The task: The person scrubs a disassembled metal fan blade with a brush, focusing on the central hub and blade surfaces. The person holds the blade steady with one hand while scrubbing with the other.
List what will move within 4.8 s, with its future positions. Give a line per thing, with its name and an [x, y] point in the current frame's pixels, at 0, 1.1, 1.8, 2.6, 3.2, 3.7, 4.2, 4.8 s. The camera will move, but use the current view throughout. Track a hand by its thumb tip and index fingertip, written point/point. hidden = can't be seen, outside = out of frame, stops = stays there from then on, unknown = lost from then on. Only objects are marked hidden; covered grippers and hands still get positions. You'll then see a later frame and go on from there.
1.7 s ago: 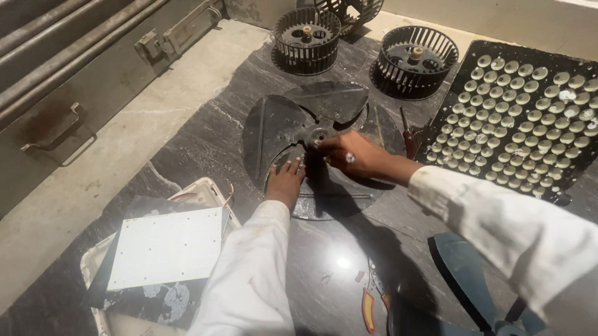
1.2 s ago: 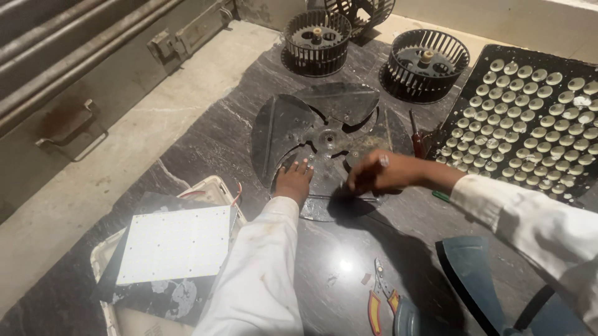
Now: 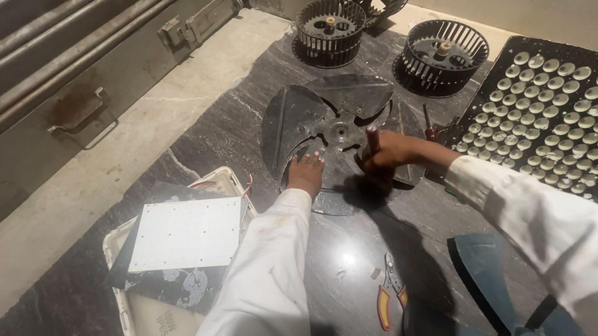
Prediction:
red-handled paintbrush: [373, 155] [366, 118] [368, 131] [385, 136] [380, 136] [386, 130] [367, 150] [383, 148]
left hand: [315, 174]/[324, 158] [314, 178]/[321, 159] [317, 170]/[323, 157] [338, 161]/[335, 152] [318, 176]/[320, 177] [317, 182]/[317, 183] [320, 181]/[318, 181] [315, 177]/[317, 179]
right hand: [369, 169]/[372, 171] [365, 120]/[359, 119] [364, 134]/[358, 137] [375, 137]/[374, 143] [373, 134]/[369, 135] [381, 128]/[376, 127] [361, 147]/[356, 150] [374, 144]/[369, 149]

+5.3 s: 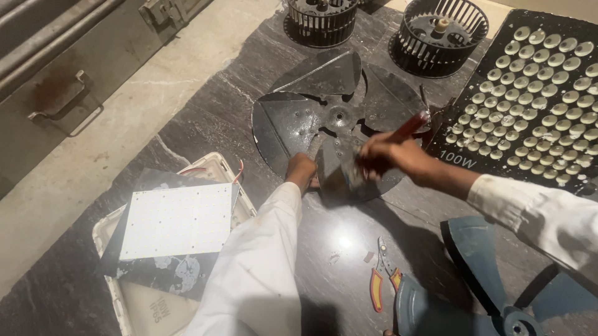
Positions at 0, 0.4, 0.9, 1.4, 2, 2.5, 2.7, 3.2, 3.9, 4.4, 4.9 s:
red-handled paintbrush: [379, 150] [364, 156] [365, 165] [363, 161] [359, 141] [357, 160] [370, 157] [373, 155] [403, 133] [398, 140] [384, 132]
right hand: [369, 150]/[365, 156] [355, 152]/[348, 157] [358, 164]/[353, 173] [356, 161]/[350, 168] [350, 137]/[347, 145] [349, 170]/[349, 164] [371, 171]/[356, 164] [376, 163]/[367, 163] [400, 137]/[394, 137] [392, 144]/[382, 143] [380, 136]/[372, 136]

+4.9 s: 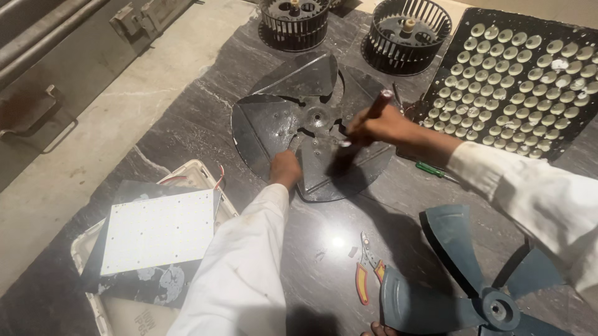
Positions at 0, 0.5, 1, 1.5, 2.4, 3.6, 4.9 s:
red-handled paintbrush: [361, 130] [385, 140] [340, 138] [408, 130] [384, 134] [356, 137] [392, 144]
right hand: [357, 134]/[350, 134] [384, 138]/[375, 138] [341, 149]/[331, 144] [406, 132]/[401, 133] [384, 127]/[376, 128] [358, 134]/[349, 133] [387, 145]/[390, 148]

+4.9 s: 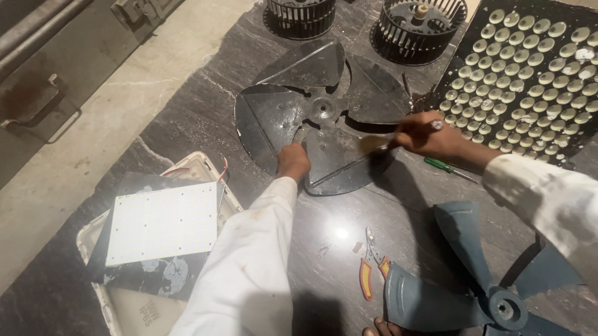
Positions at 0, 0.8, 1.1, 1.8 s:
red-handled paintbrush: [400, 137] [395, 150] [378, 135] [385, 155]
right hand: [395, 138]/[398, 141] [391, 157]/[389, 153] [371, 137]/[371, 137] [383, 160]/[378, 159]

